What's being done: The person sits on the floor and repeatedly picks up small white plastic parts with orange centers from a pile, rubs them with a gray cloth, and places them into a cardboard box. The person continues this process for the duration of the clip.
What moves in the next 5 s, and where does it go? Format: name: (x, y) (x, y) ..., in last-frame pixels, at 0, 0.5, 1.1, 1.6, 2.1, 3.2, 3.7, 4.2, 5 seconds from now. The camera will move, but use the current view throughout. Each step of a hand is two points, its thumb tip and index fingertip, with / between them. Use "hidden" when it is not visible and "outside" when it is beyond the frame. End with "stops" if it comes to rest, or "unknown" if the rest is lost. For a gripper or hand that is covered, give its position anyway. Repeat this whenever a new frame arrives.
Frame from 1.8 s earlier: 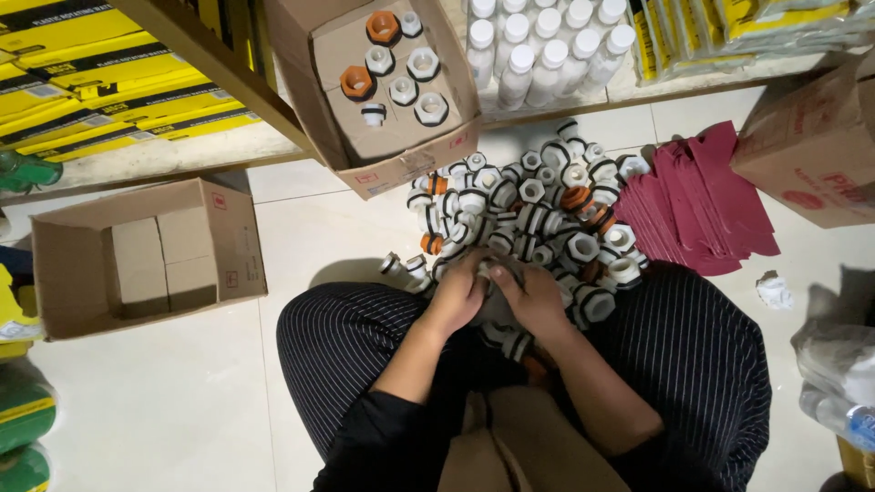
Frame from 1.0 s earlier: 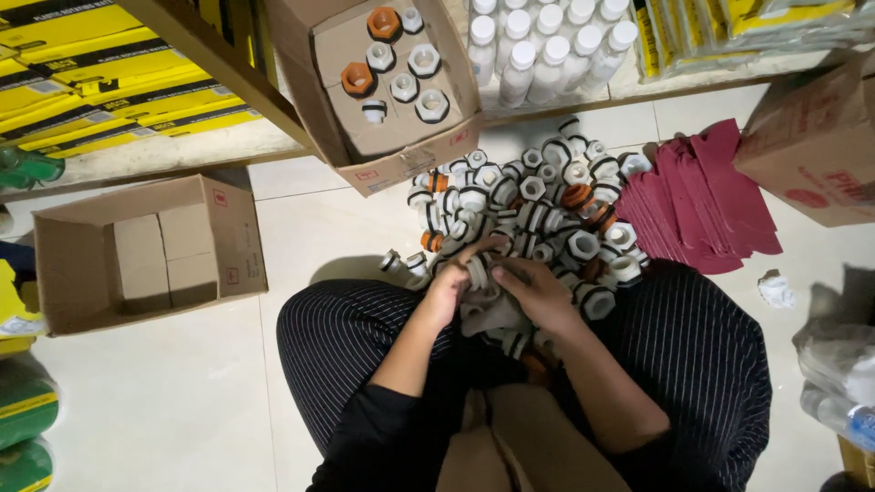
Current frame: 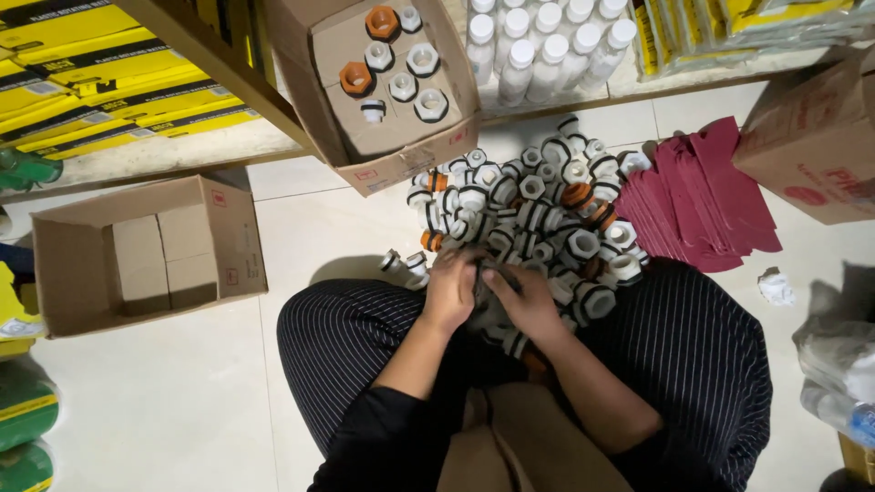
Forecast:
gray cloth: (489, 287) (500, 280) (502, 279) (511, 280) (505, 280) (517, 278) (512, 275) (513, 282) (512, 273)
white plastic fitting with black ring: (479, 269) (479, 256) (483, 255) (489, 262) (484, 253) (494, 256) (485, 254) stops
left hand: (469, 262)/(489, 254) (460, 262)/(479, 250) (473, 259)/(488, 236) (497, 275)/(492, 244) (487, 257)/(488, 231) (501, 273)/(497, 255) (493, 273)/(493, 232) (499, 276)/(493, 239) (489, 277)/(487, 234)
right hand: (492, 266)/(497, 297) (487, 269)/(482, 269) (488, 266)/(486, 264) (511, 257)/(505, 282) (495, 261)/(490, 272) (520, 244)/(517, 277) (496, 259)/(492, 255) (513, 245)/(504, 264) (501, 259)/(504, 249)

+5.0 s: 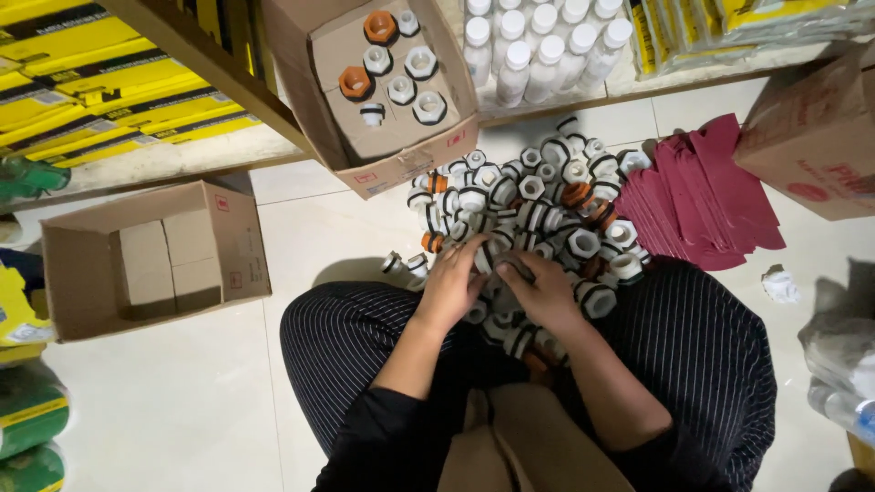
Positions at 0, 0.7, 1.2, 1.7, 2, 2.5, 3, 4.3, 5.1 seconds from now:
gray cloth: (510, 273) (539, 264) (535, 257) (535, 257) (513, 284) (502, 296) (493, 279) (503, 296) (503, 304)
white plastic fitting with black ring: (487, 256) (388, 125) (397, 111) stops
small white plastic fitting with black ring: (392, 262) hidden hidden (457, 267) (481, 254) (490, 254) (481, 264) (494, 269) (489, 260)
left hand: (488, 278)/(485, 236) (406, 145)/(372, 123) (407, 281)/(401, 258) (458, 238)/(464, 246) (468, 244)/(479, 255) (493, 261)/(494, 228) (479, 239)/(491, 247) (504, 278)/(503, 252) (491, 271)/(496, 243)
right hand: (499, 259)/(502, 250) (554, 234)/(557, 228) (529, 240)/(547, 221) (533, 244)/(533, 230) (500, 258)/(509, 236) (495, 243)/(521, 244) (494, 274)/(491, 257) (522, 250)/(533, 257) (487, 274)/(484, 285)

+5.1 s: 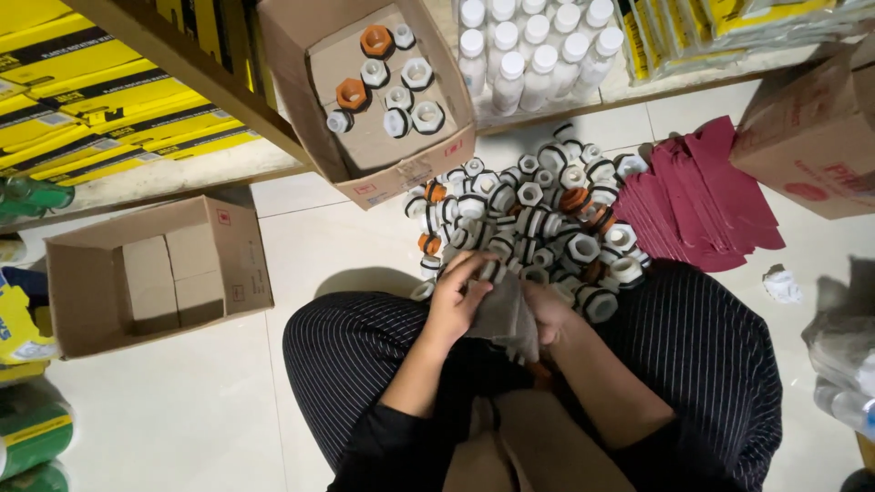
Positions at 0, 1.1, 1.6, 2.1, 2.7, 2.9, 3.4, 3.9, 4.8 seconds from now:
gray cloth: (506, 313) (494, 291) (490, 299) (491, 296) (497, 296) (490, 297) (486, 301) (489, 305) (491, 297)
small white plastic fitting with black ring: (491, 271) (487, 267) (481, 289) (479, 284) (480, 285) (480, 286) (476, 278) (471, 282) (479, 270)
left hand: (493, 281)/(497, 253) (477, 257)/(483, 252) (496, 262)/(492, 270) (481, 254)/(482, 266) (489, 255)/(494, 264) (493, 263)/(495, 265) (486, 246)/(488, 264) (474, 254)/(483, 270) (468, 265)/(475, 285)
right hand: (489, 283)/(486, 294) (491, 282)/(496, 253) (472, 311)/(476, 275) (476, 298)/(483, 269) (488, 273)/(504, 285) (470, 308)/(479, 273) (494, 272)/(499, 288) (492, 279)/(494, 284) (491, 279)/(506, 273)

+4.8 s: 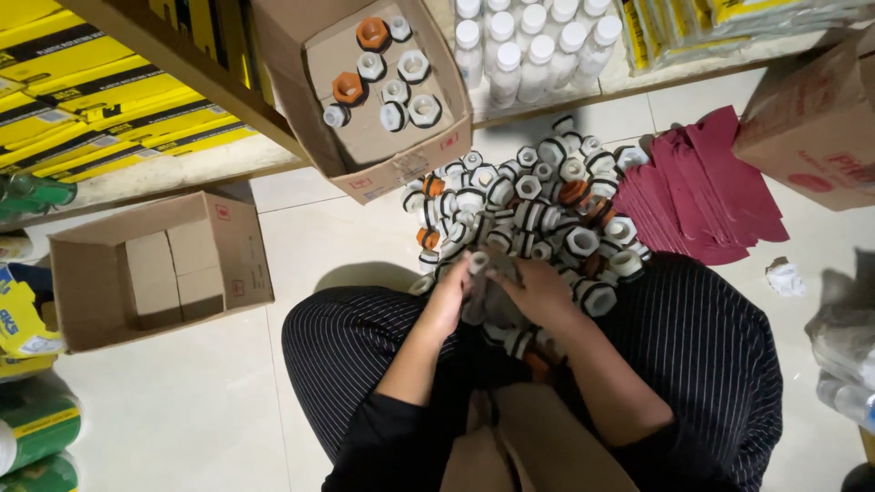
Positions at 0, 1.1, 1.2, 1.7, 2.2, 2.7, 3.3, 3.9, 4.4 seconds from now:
gray cloth: (489, 290) (489, 296) (487, 297) (486, 298) (489, 291) (491, 293) (494, 283) (526, 258) (526, 253)
small white plastic fitting with black ring: (479, 262) (476, 286) (477, 278) (471, 282) (483, 273) (473, 279) (479, 265) (347, 135) (347, 135)
small white plastic fitting with black ring: hidden hidden hidden hidden hidden hidden hidden (436, 240) (474, 241)
left hand: (467, 257)/(474, 278) (470, 248)/(486, 267) (470, 244)/(487, 261) (474, 246)/(490, 265) (489, 250)/(490, 258) (460, 238)/(488, 253) (477, 249)/(478, 251) (442, 239)/(441, 228) (481, 257)/(478, 243)
right hand: (490, 272)/(505, 265) (479, 304)/(480, 265) (474, 293)/(485, 268) (478, 276)/(486, 282) (490, 267)/(504, 271) (486, 285)/(490, 263) (500, 264)/(501, 263) (514, 243)/(529, 230) (540, 234)/(556, 225)

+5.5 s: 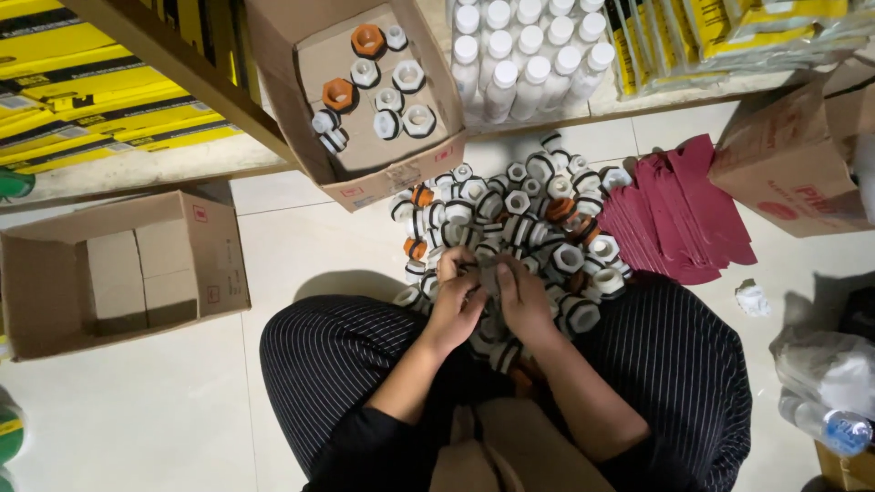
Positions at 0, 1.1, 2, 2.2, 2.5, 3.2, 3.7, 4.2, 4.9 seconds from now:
gray cloth: (492, 284) (489, 303) (487, 287) (484, 289) (494, 294) (495, 297) (491, 288) (492, 285) (497, 317)
left hand: (488, 286)/(476, 298) (467, 275)/(482, 282) (457, 254)/(470, 248) (454, 259)/(474, 264) (493, 281)/(487, 266) (499, 286)/(495, 259) (468, 264)/(471, 262) (466, 263)/(479, 256) (476, 278)/(475, 262)
right hand: (506, 263)/(501, 255) (501, 254)/(510, 261) (478, 263)/(494, 288) (472, 278)/(480, 271) (492, 253)/(500, 256) (493, 254)/(499, 256) (483, 268)/(484, 276) (481, 262)/(498, 257) (463, 266)/(479, 258)

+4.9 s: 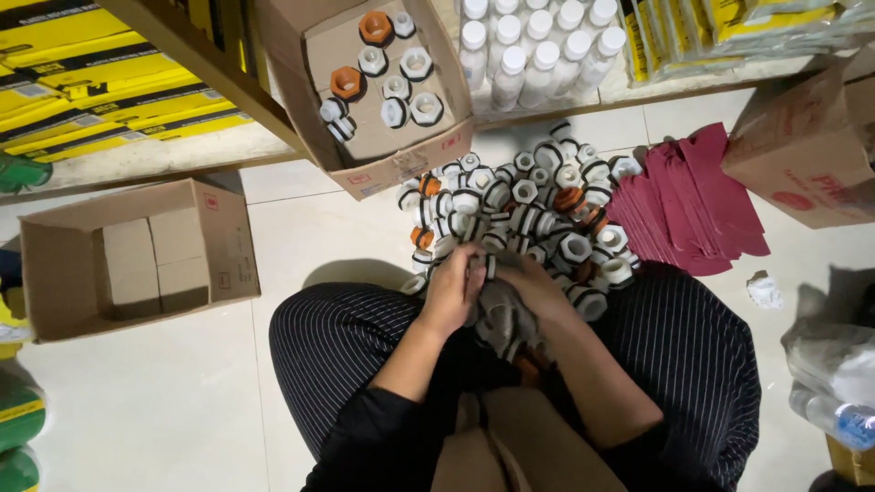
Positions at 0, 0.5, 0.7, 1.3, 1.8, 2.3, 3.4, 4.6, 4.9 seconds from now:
gray cloth: (503, 307) (516, 280) (514, 281) (498, 292) (513, 273) (486, 279) (481, 283) (499, 288) (510, 279)
small white plastic fitting with black ring: (485, 267) (372, 94) stops
large white plastic fitting with black ring: (465, 227) (464, 218) (464, 216) (463, 208) (466, 209) (468, 260) (468, 260) (469, 267) (481, 276)
left hand: (482, 268)/(481, 252) (423, 152)/(353, 102) (456, 228)/(451, 224) (478, 218)/(469, 209) (480, 230)/(465, 200) (447, 251)/(461, 247) (454, 252)/(473, 243) (480, 274)/(478, 244) (494, 280)/(496, 254)
right hand: (469, 256)/(485, 249) (525, 239)/(507, 244) (528, 239)/(511, 249) (509, 256)/(495, 265) (532, 238)/(518, 244) (478, 274)/(487, 253) (472, 285)/(487, 266) (496, 261)/(495, 270) (507, 253)/(507, 255)

